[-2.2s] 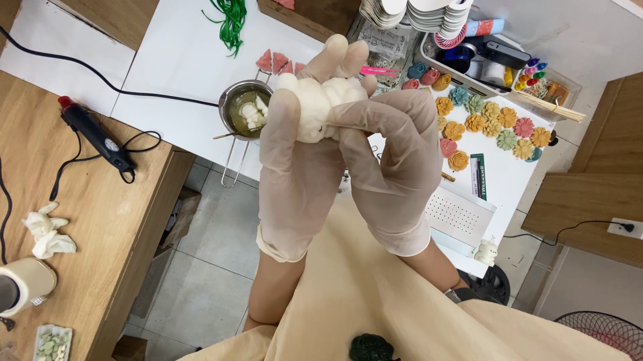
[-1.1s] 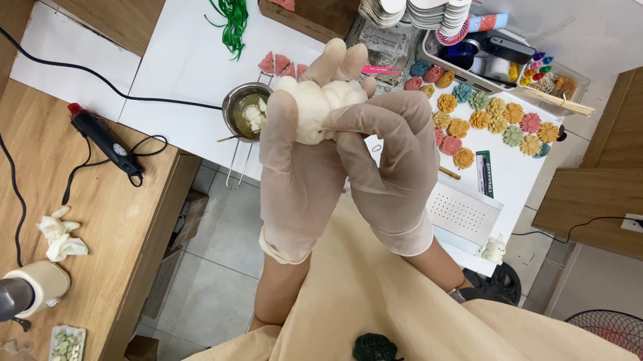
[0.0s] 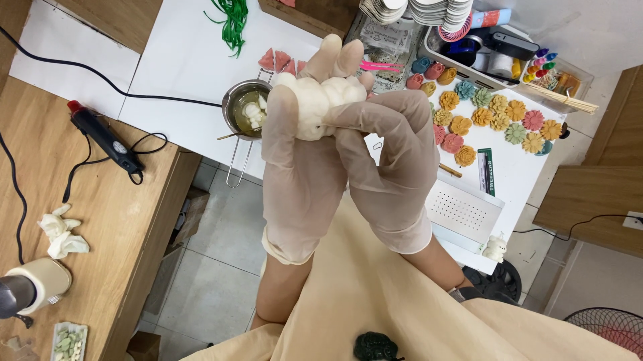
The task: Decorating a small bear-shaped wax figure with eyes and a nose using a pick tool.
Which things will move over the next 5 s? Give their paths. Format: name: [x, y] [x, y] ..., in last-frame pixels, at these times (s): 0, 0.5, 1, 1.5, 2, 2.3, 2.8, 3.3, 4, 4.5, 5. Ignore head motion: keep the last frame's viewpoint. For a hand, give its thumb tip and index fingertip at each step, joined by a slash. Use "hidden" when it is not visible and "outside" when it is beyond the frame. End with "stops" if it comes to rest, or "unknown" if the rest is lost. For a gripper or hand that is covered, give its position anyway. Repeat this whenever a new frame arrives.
white wax bear figure: [320, 102] [318, 101] [316, 100] [296, 109] [291, 183] [298, 176] [302, 176] [301, 177] [282, 170] [276, 164] [247, 156]
thin wooden pick: [334, 125] [332, 126] [332, 123] [342, 125] [335, 135] [322, 141] [319, 142] [330, 139] [343, 124] hidden hidden
left hand: [271, 99]/[326, 69] [272, 98]/[325, 72] [269, 99]/[320, 55] [254, 105]/[300, 68] [287, 168]/[298, 165] [297, 162]/[304, 161] [303, 160]/[308, 162] [302, 162]/[306, 162] [261, 146]/[308, 152] [266, 133]/[316, 149] [252, 129]/[295, 155]
right hand: [340, 131]/[346, 125] [339, 128]/[345, 124] [340, 123]/[344, 115] [345, 129]/[347, 125] [333, 139]/[329, 136] [317, 143]/[317, 142] [316, 146]/[318, 143] [328, 132]/[328, 136] [339, 132]/[340, 121] [300, 183]/[287, 136] [271, 173]/[271, 148]

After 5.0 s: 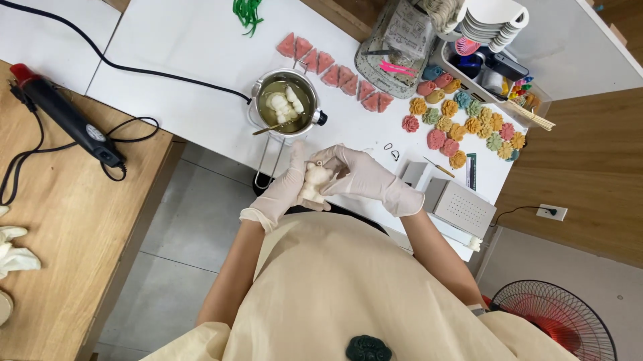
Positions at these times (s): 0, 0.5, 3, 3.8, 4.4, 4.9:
white wax bear figure: [315, 182] [313, 102] [318, 125] stops
white wax bear figure: [475, 243] [475, 243] hidden [389, 199] [340, 185] [349, 176]
left hand: [298, 143]/[332, 168] [256, 145]/[291, 159] unknown
right hand: [323, 194]/[315, 163] [319, 108]/[331, 92] [474, 228]/[485, 227] [384, 195]/[395, 169] [471, 253]/[501, 236] [523, 183]/[538, 173]

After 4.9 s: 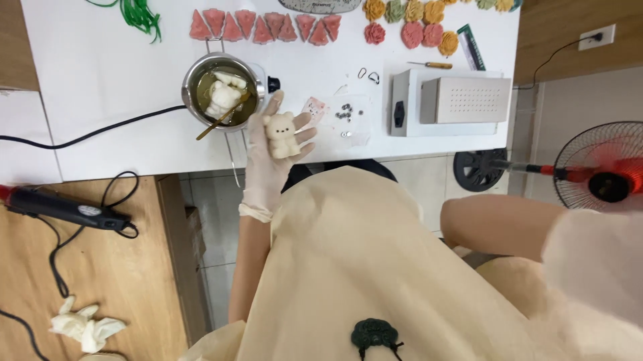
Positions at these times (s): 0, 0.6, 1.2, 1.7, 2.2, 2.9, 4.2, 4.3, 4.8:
white wax bear figure: [281, 135] [306, 158] [315, 163] [310, 171] [309, 171] [295, 195] [306, 178] [307, 176] [319, 155]
left hand: [252, 113]/[283, 94] [279, 146]/[297, 121] [290, 151]/[307, 128] [282, 159]/[300, 135] [279, 162]/[299, 137] [264, 191]/[282, 161] [276, 171]/[295, 144] [277, 168]/[296, 142] [293, 142]/[315, 123]
right hand: [456, 62]/[469, 39] [356, 95]/[354, 84] [374, 73]/[378, 70] [368, 81]/[370, 77] [333, 76]/[336, 72] [319, 86]/[321, 82] [360, 70]/[360, 67] [361, 71]/[362, 68] [362, 131]/[359, 122]

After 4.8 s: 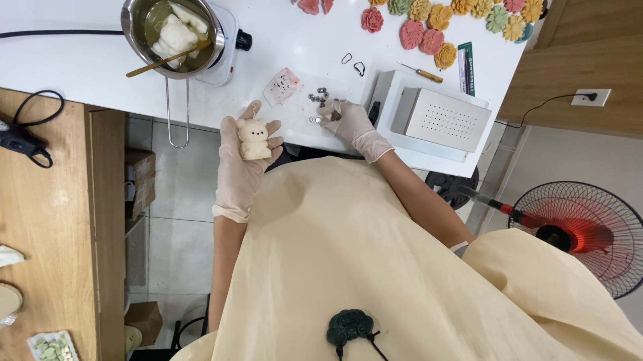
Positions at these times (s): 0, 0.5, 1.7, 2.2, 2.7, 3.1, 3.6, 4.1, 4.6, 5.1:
white wax bear figure: [254, 139] [289, 93] [391, 37] [380, 18] [376, 14] [375, 10] [381, 9] [336, 7] [243, 149] [257, 138]
thin wooden pick: hidden [354, 81] [422, 26] [405, 12] [400, 9] [399, 8] outside [386, 16] [294, 92] [272, 104]
left hand: [224, 119]/[258, 104] [260, 69]/[298, 55] outside outside outside outside outside outside [233, 133]/[252, 123] [246, 124]/[258, 119]
right hand: [325, 124]/[323, 115] [355, 102]/[356, 66] [425, 31]/[436, 16] [412, 29]/[412, 10] [408, 27]/[409, 6] [409, 21]/[405, 9] [430, 13]/[428, 5] [408, 26]/outside [294, 101]/[286, 97] [272, 111]/[269, 106]

